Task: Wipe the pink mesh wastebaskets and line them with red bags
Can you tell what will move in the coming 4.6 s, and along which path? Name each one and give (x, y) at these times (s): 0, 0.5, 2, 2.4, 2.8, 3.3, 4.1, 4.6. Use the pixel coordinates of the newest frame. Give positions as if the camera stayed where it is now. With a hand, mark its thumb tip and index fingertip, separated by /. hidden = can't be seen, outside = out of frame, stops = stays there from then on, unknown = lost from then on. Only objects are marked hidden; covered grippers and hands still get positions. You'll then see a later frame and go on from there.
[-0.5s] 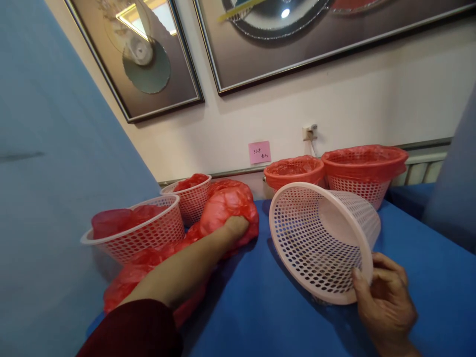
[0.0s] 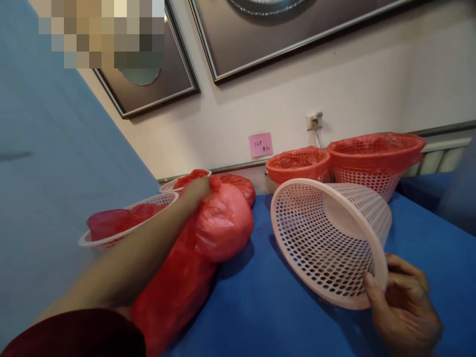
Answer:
pink mesh wastebasket: (332, 240) (331, 240) (339, 220) (336, 233) (315, 221) (315, 232) (310, 221) (313, 216)
grey cleaning cloth: hidden hidden (337, 276) (334, 279) (461, 298) (333, 209) (345, 219) (393, 211)
right hand: (362, 274)/(372, 281) (362, 274)/(372, 280) (360, 292)/(351, 277) (348, 298)/(335, 263) (473, 311)/(472, 289) (331, 244)/(341, 218) (350, 254)/(345, 236) (384, 218)/(388, 206)

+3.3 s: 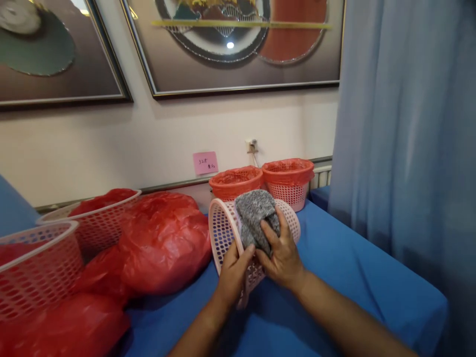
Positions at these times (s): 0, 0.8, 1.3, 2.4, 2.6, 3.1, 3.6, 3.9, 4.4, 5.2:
pink mesh wastebasket: (245, 241) (248, 235) (250, 230) (258, 233) stops
grey cleaning cloth: (257, 218) (269, 227) (302, 216) (271, 222) (309, 215) (304, 214) (258, 248) (306, 215) (301, 211) (308, 214)
left hand: (253, 244)/(254, 230) (264, 291)/(271, 265) (257, 286)/(271, 256) (261, 286)/(272, 263) (260, 283)/(273, 257) (261, 277)/(275, 263) (254, 274)/(253, 252) (260, 280)/(266, 264) (255, 287)/(272, 268) (261, 278)/(267, 266)
right hand: (259, 250)/(260, 223) (274, 256)/(269, 240) (297, 222)/(299, 213) (285, 247)/(281, 234) (306, 219)/(309, 212) (302, 223)/(304, 215) (273, 271)/(261, 261) (303, 222)/(307, 215) stops

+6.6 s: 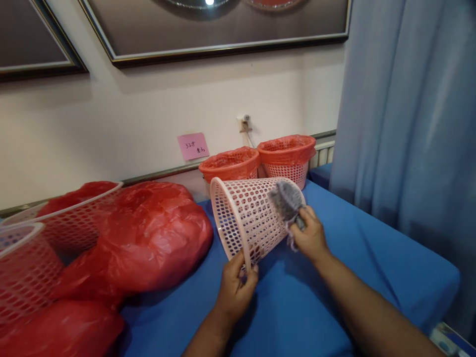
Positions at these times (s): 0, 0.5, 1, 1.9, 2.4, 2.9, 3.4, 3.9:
grey cleaning cloth: (287, 202) (319, 204) (318, 258) (329, 229) (307, 256) (283, 208) (240, 248) (294, 198)
left hand: (257, 266)/(262, 253) (247, 255)/(251, 248) (250, 255)/(252, 246) (251, 256)/(254, 248) (253, 257)/(257, 250) (256, 261)/(252, 240) (253, 267)/(257, 259) (262, 262)/(264, 243)
right hand: (292, 223)/(288, 216) (329, 222)/(328, 210) (310, 229)/(321, 238) (321, 238)/(307, 242) (310, 280)/(301, 240) (280, 224)/(301, 190) (245, 272)/(230, 273) (294, 209)/(301, 188)

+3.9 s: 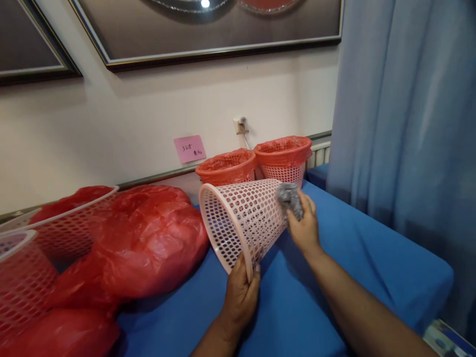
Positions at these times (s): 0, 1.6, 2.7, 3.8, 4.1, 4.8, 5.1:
pink mesh wastebasket: (243, 221) (254, 213) (251, 218) (255, 217) (254, 219) (256, 220) (250, 215)
grey cleaning cloth: (290, 200) (258, 245) (305, 199) (273, 220) (308, 197) (316, 200) (269, 237)
left hand: (258, 266)/(261, 246) (265, 271)/(268, 256) (261, 266)/(275, 253) (260, 266)/(272, 257) (265, 270)/(276, 260) (270, 283)/(278, 276) (263, 275)/(278, 262)
right hand: (290, 211)/(297, 190) (263, 276)/(255, 258) (303, 204)/(312, 188) (282, 237)/(278, 217) (305, 205)/(313, 188) (311, 203)/(320, 189) (273, 263)/(267, 243)

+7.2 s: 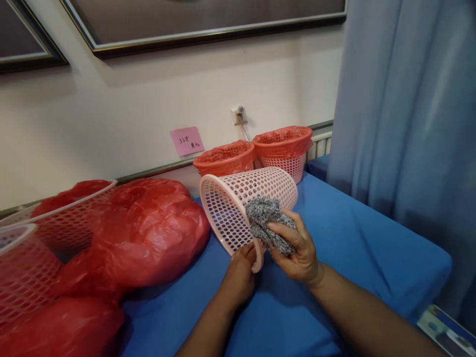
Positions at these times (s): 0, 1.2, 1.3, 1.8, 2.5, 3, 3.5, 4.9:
pink mesh wastebasket: (246, 207) (244, 213) (243, 214) (247, 207) (244, 213) (249, 209) (249, 213) (249, 217)
grey cleaning cloth: (269, 223) (304, 200) (294, 196) (264, 225) (276, 210) (275, 219) (308, 194) (276, 201)
left hand: (263, 261)/(269, 243) (257, 270)/(274, 245) (258, 269)/(273, 244) (260, 256)/(263, 249) (261, 272)/(275, 243) (268, 267)/(276, 248) (267, 271)/(274, 250) (265, 266)/(277, 245)
right hand: (276, 243)/(271, 223) (300, 199)/(305, 186) (293, 206)/(297, 189) (280, 236)/(271, 218) (286, 227)/(281, 208) (286, 236)/(281, 217) (302, 198)/(311, 182) (286, 219)/(279, 202)

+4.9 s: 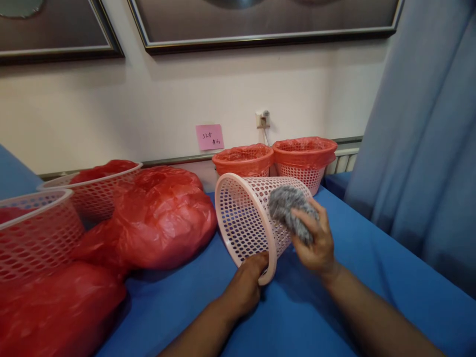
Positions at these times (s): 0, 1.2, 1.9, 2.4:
grey cleaning cloth: (292, 210) (323, 199) (318, 197) (297, 207)
right hand: (298, 230)/(295, 211) (318, 207)/(322, 193) (315, 211)/(317, 195) (304, 227)/(301, 210)

